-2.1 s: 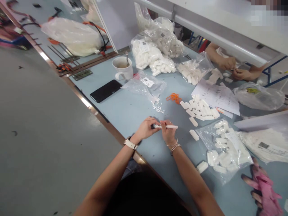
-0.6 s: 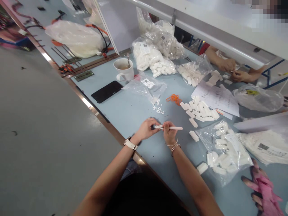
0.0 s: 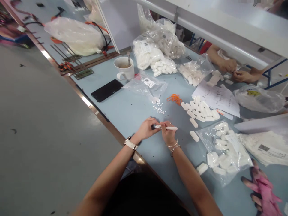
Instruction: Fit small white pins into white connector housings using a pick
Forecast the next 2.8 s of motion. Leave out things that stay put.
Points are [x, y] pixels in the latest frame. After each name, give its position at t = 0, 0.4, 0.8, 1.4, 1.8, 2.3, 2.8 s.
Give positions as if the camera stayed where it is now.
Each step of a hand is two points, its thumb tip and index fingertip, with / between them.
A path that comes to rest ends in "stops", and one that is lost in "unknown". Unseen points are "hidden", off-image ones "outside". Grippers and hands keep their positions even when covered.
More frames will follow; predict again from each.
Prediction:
white-handled pick tool: [169, 128] [173, 128] [171, 127] [174, 127] [174, 127] [178, 124] [186, 123]
right hand: [161, 123]/[160, 128] [164, 123]/[162, 127] [162, 122]/[160, 127] [166, 122]/[163, 127] [166, 121]/[164, 127] [172, 119]/[168, 126] [189, 116]/[181, 123]

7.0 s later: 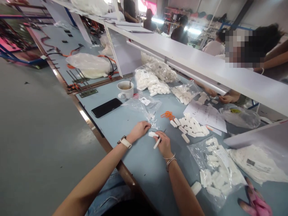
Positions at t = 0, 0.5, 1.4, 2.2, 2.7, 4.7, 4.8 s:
left hand: [150, 127]/[150, 129] [151, 129]/[150, 131] [148, 132]/[146, 134] stops

